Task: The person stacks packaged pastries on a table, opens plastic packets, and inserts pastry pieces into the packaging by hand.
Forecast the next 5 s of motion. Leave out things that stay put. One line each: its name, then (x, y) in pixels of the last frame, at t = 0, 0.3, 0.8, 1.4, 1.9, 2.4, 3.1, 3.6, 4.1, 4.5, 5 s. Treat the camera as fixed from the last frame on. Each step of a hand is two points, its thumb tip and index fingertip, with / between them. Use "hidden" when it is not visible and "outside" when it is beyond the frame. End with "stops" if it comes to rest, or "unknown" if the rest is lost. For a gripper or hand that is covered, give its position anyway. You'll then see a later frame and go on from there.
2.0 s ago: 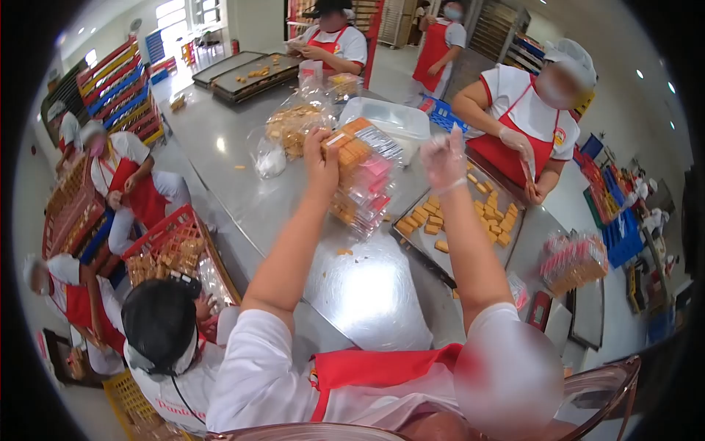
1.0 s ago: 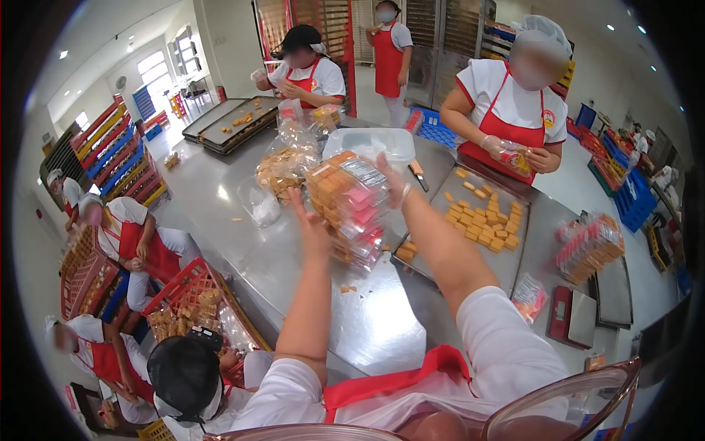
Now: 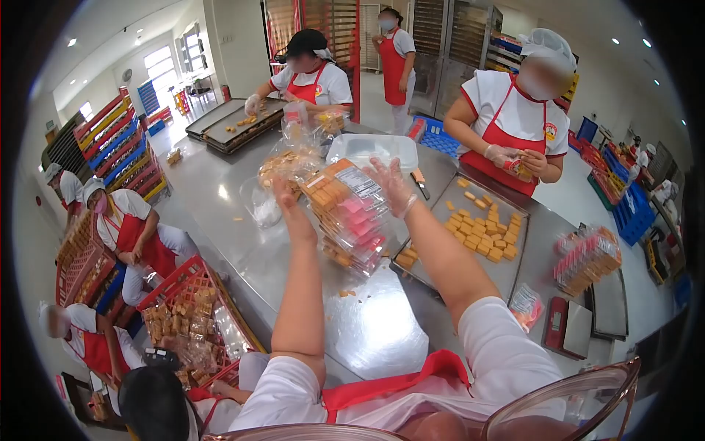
pile of empty printed plastic packets: (525, 306) (525, 306) (525, 306) (525, 306) (525, 306) (525, 306) (525, 306) (525, 306) (516, 318) (510, 328) (486, 348)
left hand: (283, 194)/(281, 176) (302, 185)/(310, 168) (311, 207)/(303, 184) (329, 208)/(299, 183) (329, 204)/(303, 173) (324, 206)/(300, 180) (289, 271)/(286, 264) (230, 277)/(218, 276) (206, 317)/(184, 319) (228, 317)/(226, 315) (474, 377)/(488, 367)
right hand: (399, 159)/(364, 164) (369, 150)/(339, 169) (372, 152)/(343, 170) (371, 150)/(339, 174) (374, 150)/(340, 167) (372, 156)/(344, 165) (422, 347)/(424, 362) (510, 336)/(513, 328) (522, 304)/(525, 298) (525, 310)/(529, 305) (497, 355)/(507, 346)

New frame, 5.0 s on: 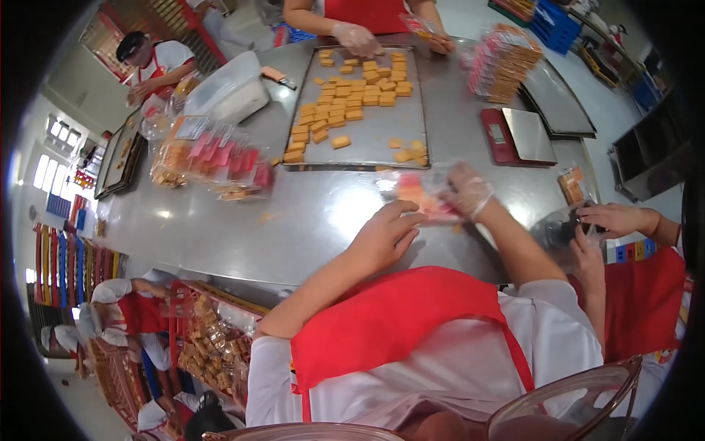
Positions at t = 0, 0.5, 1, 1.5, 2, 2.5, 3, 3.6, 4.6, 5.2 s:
pile of empty printed plastic packets: (419, 195) (343, 213) (325, 220) (328, 216) (326, 203) (313, 190) stops
single clear packet with pink label: hidden hidden hidden hidden (292, 219) (255, 292) (307, 233) (314, 222) (258, 247) (277, 253)
left hand: (415, 233)/(423, 216) (344, 212)/(343, 209) (339, 217)/(335, 212) (336, 213)/(334, 212) (276, 205)/(281, 202) (254, 285)/(253, 285) (330, 242)/(325, 241) (331, 216)/(327, 213) (265, 255)/(259, 251) (312, 253)/(311, 245)
right hand: (442, 197)/(449, 181) (409, 182)/(405, 163) (372, 205)/(371, 197) (373, 186)/(373, 182) (332, 241)/(328, 231) (323, 224)/(314, 210) (378, 166)/(365, 162) (376, 163)/(364, 160) (367, 160)/(363, 149) (240, 335)/(194, 334)

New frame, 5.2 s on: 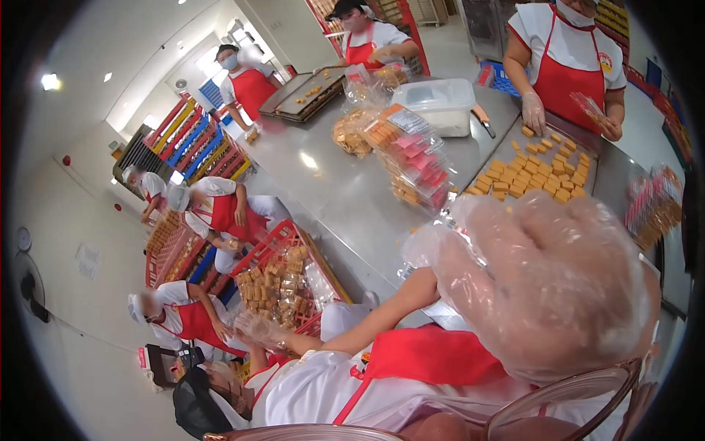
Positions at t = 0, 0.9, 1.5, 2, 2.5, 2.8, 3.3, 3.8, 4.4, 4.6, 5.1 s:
single clear packet with pink label: (416, 265) (428, 269) hidden hidden (390, 436) (386, 437) (412, 438) outside (404, 437) (390, 434) hidden
left hand: (442, 283)/(446, 276) (439, 282)/(439, 280) (388, 348)/(388, 346) (373, 437)/(374, 437) (383, 436)/(384, 436) (379, 437)/(382, 436) (407, 439)/(410, 440) (385, 435)/(388, 437) (400, 437)/(401, 438) (386, 434)/(388, 437) (324, 344)/(331, 336)
right hand: (453, 313)/(422, 293) (456, 269)/(452, 262) (410, 249)/(411, 248) (340, 238)/(346, 239) (338, 255)/(336, 251) (348, 256)/(350, 252) (348, 260)/(350, 254) (342, 265)/(340, 261) (335, 271)/(342, 261) (340, 266)/(342, 260) (338, 265)/(340, 264)

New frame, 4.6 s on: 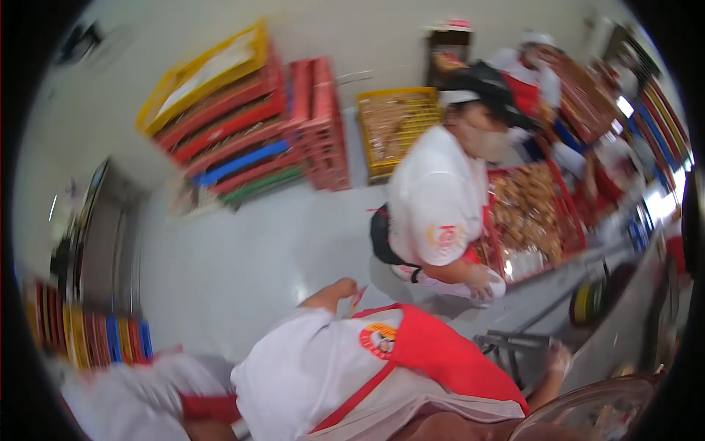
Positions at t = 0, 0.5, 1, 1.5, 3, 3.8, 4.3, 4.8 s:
single clear packet with pink label: (358, 297) hidden hidden hidden (522, 428) stops
left hand: (360, 294)/(354, 292) (484, 275)/(488, 286) (509, 288)/(513, 296) (526, 324)/(531, 323) (508, 440)/(511, 438) stops
right hand: (551, 348)/(553, 351) (555, 355)/(554, 354) (558, 352)/(556, 352) (553, 369)/(550, 367) outside outside outside outside

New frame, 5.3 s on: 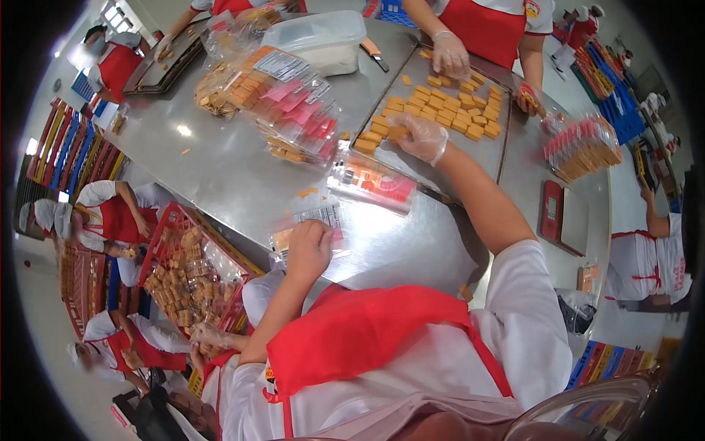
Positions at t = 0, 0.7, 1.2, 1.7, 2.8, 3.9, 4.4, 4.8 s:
single clear packet with pink label: (307, 230) (306, 238) (315, 231) (335, 241) (280, 228) (322, 252) (302, 255) (299, 246)
first handful of golden pastry pieces: (398, 132) (414, 148) (338, 224) (337, 247) (273, 252) (300, 272) (285, 271) (293, 265)
left hand: (329, 235)/(326, 234) (317, 234)/(315, 233) (316, 232)/(316, 232) (327, 225)/(328, 227) (253, 246)/(265, 208) (311, 268)/(307, 245) (276, 267)/(283, 248) (273, 257)/(283, 237)
right hand: (397, 138)/(397, 121) (416, 154)/(412, 131) (345, 234)/(334, 208) (348, 255)/(329, 255) (284, 265)/(266, 232) (310, 275)/(295, 259) (381, 199)/(372, 173) (373, 199)/(367, 185)

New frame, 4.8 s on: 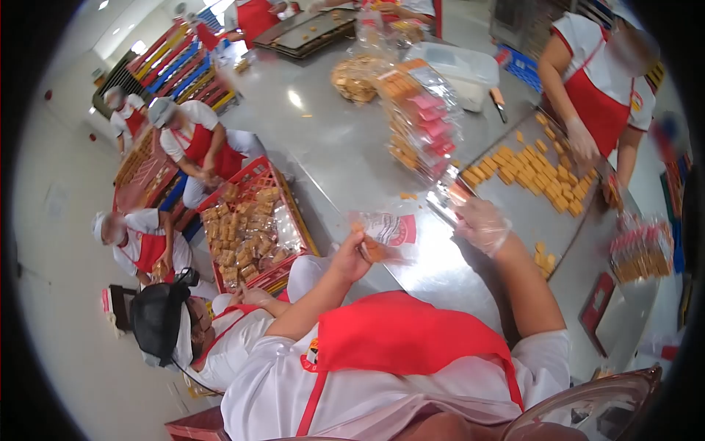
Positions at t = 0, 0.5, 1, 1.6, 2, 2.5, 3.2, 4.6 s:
single clear packet with pink label: (384, 236) (382, 210) (389, 204) (388, 206) (386, 205) (400, 207) (411, 213) (409, 219)
first handful of golden pastry pieces: (371, 249) (379, 226) (385, 217) (384, 219) (383, 223) (390, 224) (394, 229) (394, 238)
second handful of golden pastry pieces: hidden (524, 178) (524, 179) (510, 173) (525, 194) (542, 195) (555, 191) (460, 229)
left hand: (359, 235)/(374, 222) (363, 212)/(378, 197) (372, 204)/(387, 196) (369, 206)/(381, 207) (366, 207)/(382, 200) (380, 207)/(394, 200) (391, 216)/(396, 207) (380, 215)/(400, 208)
right hand: (464, 223)/(463, 209) (569, 184)/(572, 179) (530, 183)/(525, 174) (509, 176)/(511, 172) (525, 198)/(528, 188) (540, 201)/(544, 183) (551, 197)/(564, 185) (463, 248)/(462, 212)

